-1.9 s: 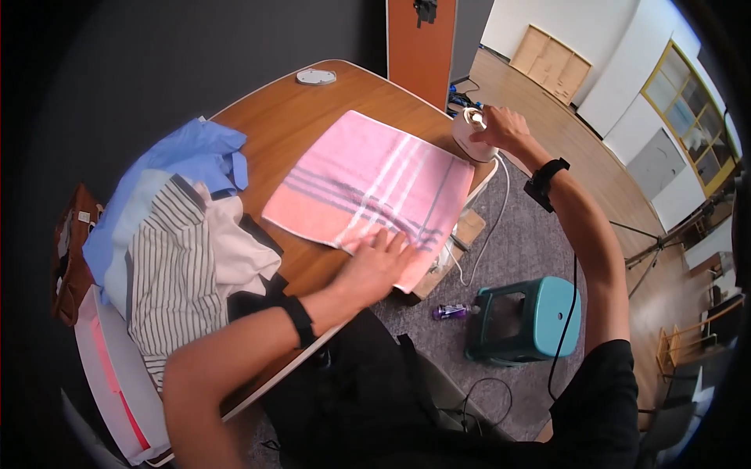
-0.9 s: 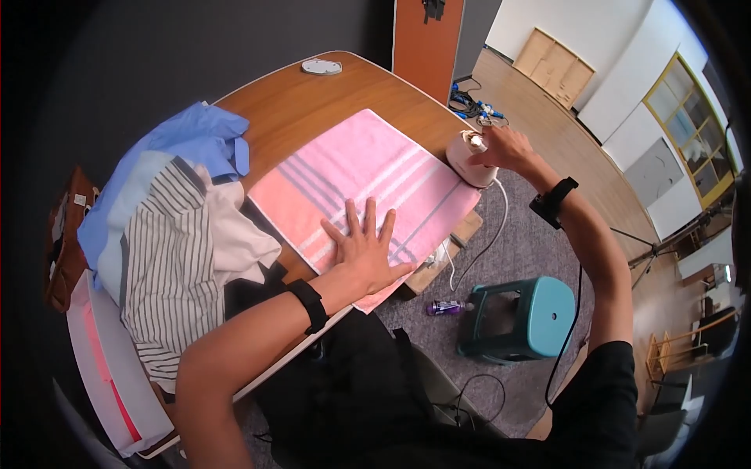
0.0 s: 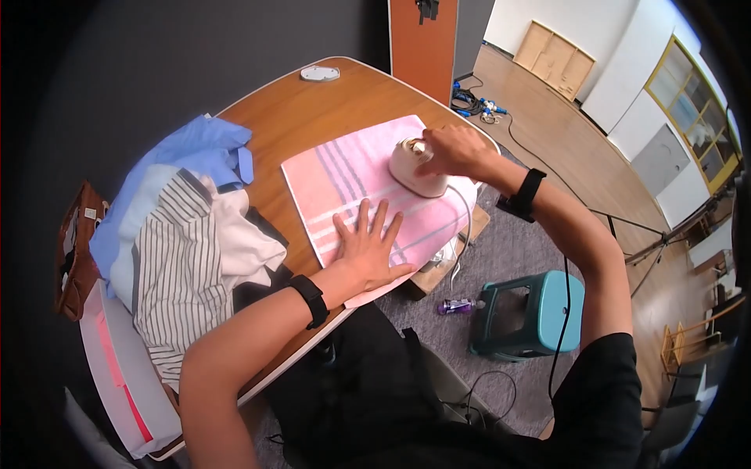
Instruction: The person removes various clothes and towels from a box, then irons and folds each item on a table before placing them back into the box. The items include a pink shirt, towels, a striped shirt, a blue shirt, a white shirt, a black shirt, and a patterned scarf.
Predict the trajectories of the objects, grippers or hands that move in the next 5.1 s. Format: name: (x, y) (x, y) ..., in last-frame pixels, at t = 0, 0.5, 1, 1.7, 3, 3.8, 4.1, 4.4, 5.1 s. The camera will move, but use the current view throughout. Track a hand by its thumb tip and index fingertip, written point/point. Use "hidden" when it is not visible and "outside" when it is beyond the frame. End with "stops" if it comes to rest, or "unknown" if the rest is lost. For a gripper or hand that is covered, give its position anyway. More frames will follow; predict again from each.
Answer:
pink striped towel: (373, 199) (373, 200) (372, 202) (369, 204) (381, 237) (382, 214) (376, 219) stops
small white corded iron: (419, 166) (462, 133) (428, 137) (460, 125) stops
right hand: (421, 175)/(433, 149) (461, 141)/(471, 120) (426, 144)/(436, 119) (437, 119)/(447, 96) (489, 255)/(487, 249) (432, 159)/(444, 165) (428, 157)/(440, 161) (429, 151)/(439, 158) (447, 182)/(445, 161)

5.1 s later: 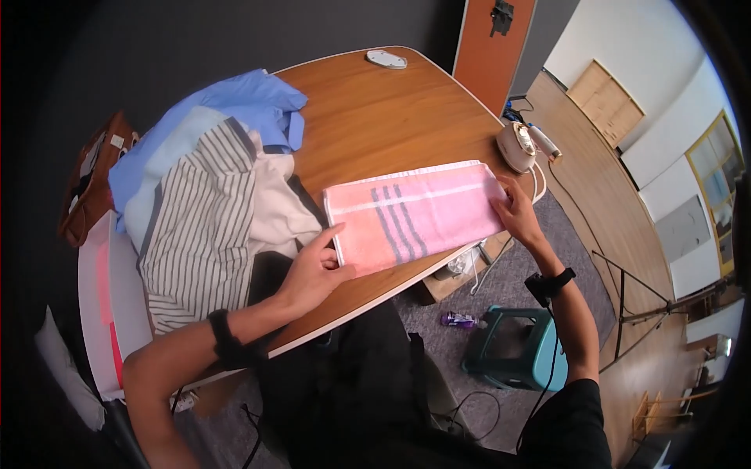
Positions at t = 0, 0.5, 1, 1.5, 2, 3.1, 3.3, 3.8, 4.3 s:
pink striped towel: (417, 216) (418, 217) (417, 220) (422, 219) (421, 221) (416, 217) (417, 217) (419, 217) (425, 200)
left hand: (353, 268)/(340, 225) (359, 267)/(348, 222) (356, 278)/(362, 250) (377, 255)/(385, 225) unknown
right hand: (494, 201)/(497, 179) (497, 190)/(495, 176) (494, 195)/(494, 178) (503, 198)/(503, 179) (504, 208)/(505, 196) (446, 222)/(451, 188) (417, 250)/(412, 217) (529, 150)/(543, 133) (545, 151)/(554, 139)

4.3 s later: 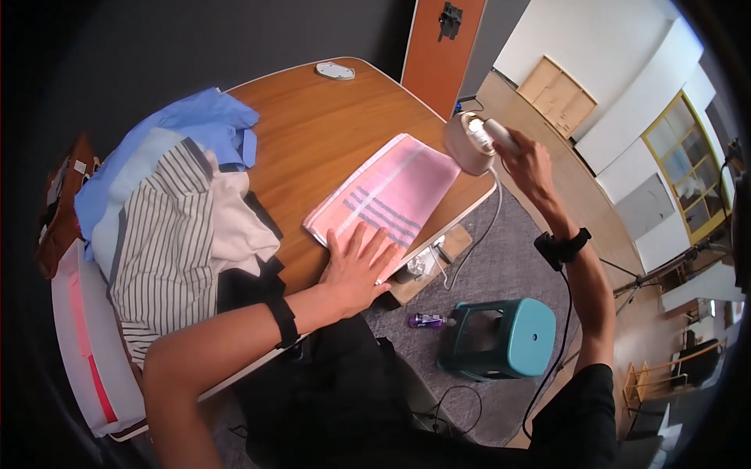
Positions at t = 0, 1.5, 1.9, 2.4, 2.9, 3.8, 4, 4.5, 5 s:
small white corded iron: (472, 142) (462, 144) (399, 163) (423, 135) (452, 132) (398, 165) (398, 165) (380, 184) (363, 210)
left hand: (388, 286)/(394, 245) (384, 272)/(382, 254) (386, 274)/(386, 253) (380, 275)/(376, 261) (386, 277)/(383, 257) (372, 253)/(376, 228) (338, 245)/(342, 220) (330, 246)/(335, 216) (331, 247)/(320, 233)
right hand: (496, 144)/(504, 132) (474, 143)/(473, 122) (414, 155)/(409, 134) (437, 127)/(436, 110) (464, 132)/(459, 112) (414, 161)/(416, 140) (406, 163)/(419, 152) (389, 182)/(392, 162) (374, 209)/(377, 187)

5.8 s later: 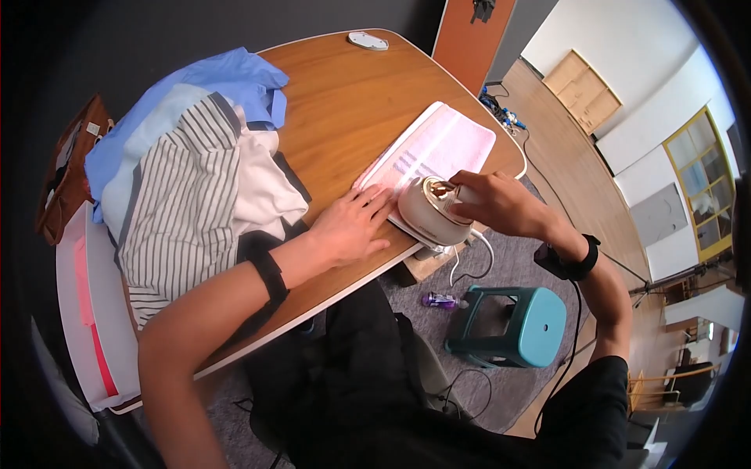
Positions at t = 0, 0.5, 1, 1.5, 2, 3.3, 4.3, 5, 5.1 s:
pink striped towel: (428, 168) (431, 170) (421, 177) (407, 192) (405, 203) (409, 195) (414, 196) (420, 201) (420, 202)
small white corded iron: (437, 209) (469, 217) (517, 149) (509, 149) stops
left hand: (385, 243)/(391, 200) (380, 232)/(395, 196) (368, 224)/(386, 204) (333, 243)/(381, 213) (353, 260)/(369, 247) (372, 193)/(361, 196) (375, 187)/(360, 192) (423, 200)/(424, 169) (426, 206)/(424, 170)
right hand: (455, 207)/(451, 186) (497, 218)/(492, 194) (526, 143)/(529, 141) (516, 136)/(527, 124) (431, 263)/(411, 235) (446, 177)/(434, 184) (447, 225)/(458, 201) (432, 191)/(436, 168) (435, 193)/(448, 169)

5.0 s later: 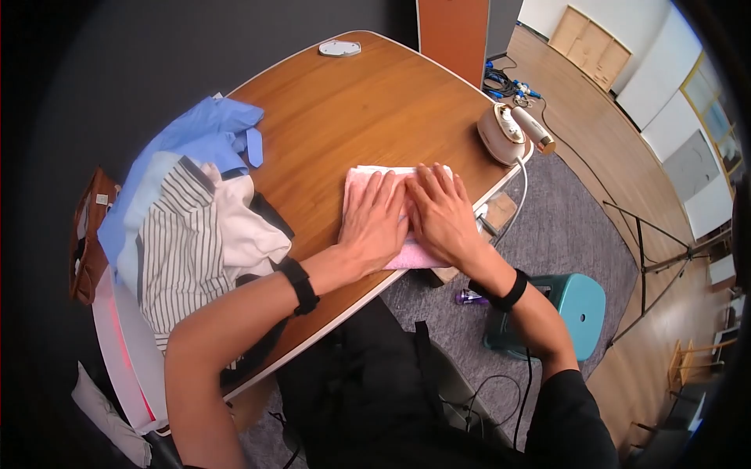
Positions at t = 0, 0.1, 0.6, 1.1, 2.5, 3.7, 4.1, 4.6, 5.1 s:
pink striped towel: (401, 217) (403, 218) (402, 196) (398, 197) (388, 187) (385, 182) (388, 180) (396, 191) (402, 191)
small white corded iron: (506, 132) (506, 132) (506, 132) (506, 132) (506, 132) (501, 134) (496, 145) (419, 171) (417, 150)
left hand: (405, 215)/(401, 182) (409, 221)/(402, 182) (410, 199)/(403, 160) (396, 225)/(394, 187) (341, 221)/(357, 194) (420, 267)/(421, 218) (415, 246)/(427, 217) (421, 264)/(406, 210) (416, 243)/(407, 206)
right hand: (412, 204)/(413, 177) (417, 205)/(430, 174) (419, 184)/(436, 155) (403, 213)/(427, 180) (379, 181)/(383, 150) (493, 117)/(505, 94) (511, 134)/(517, 125) (428, 166)/(433, 138) (415, 158)/(419, 121)

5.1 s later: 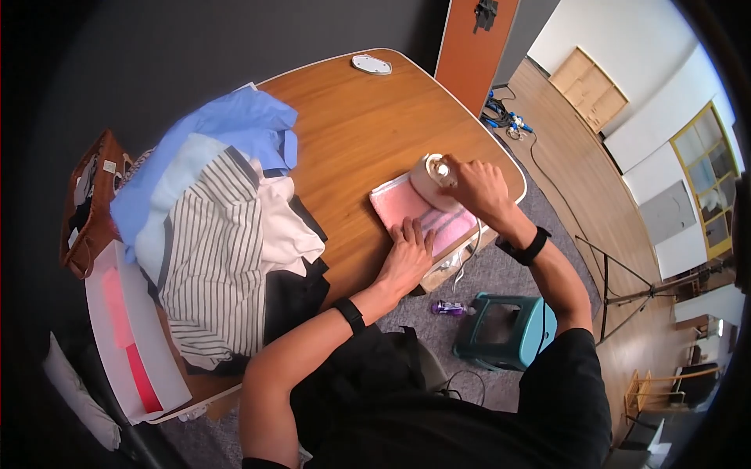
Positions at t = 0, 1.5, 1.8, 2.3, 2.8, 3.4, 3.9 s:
pink striped towel: (422, 215) (431, 224) (433, 229) (433, 225) (431, 227) (430, 226) (415, 242)
small white corded iron: (437, 181) (469, 204) (441, 212) (459, 178) (454, 188) (467, 207) (493, 177)
left hand: (428, 258)/(426, 228) (424, 276)/(433, 251) (418, 276)/(433, 250) (410, 282)/(437, 251) (415, 280)/(436, 251) (415, 280)/(435, 251) (414, 292)/(416, 279)
right hand: (442, 192)/(450, 162) (478, 219)/(484, 183) (447, 224)/(451, 189) (462, 189)/(469, 156) (459, 193)/(463, 165) (473, 215)/(479, 184) (493, 179)/(502, 164)

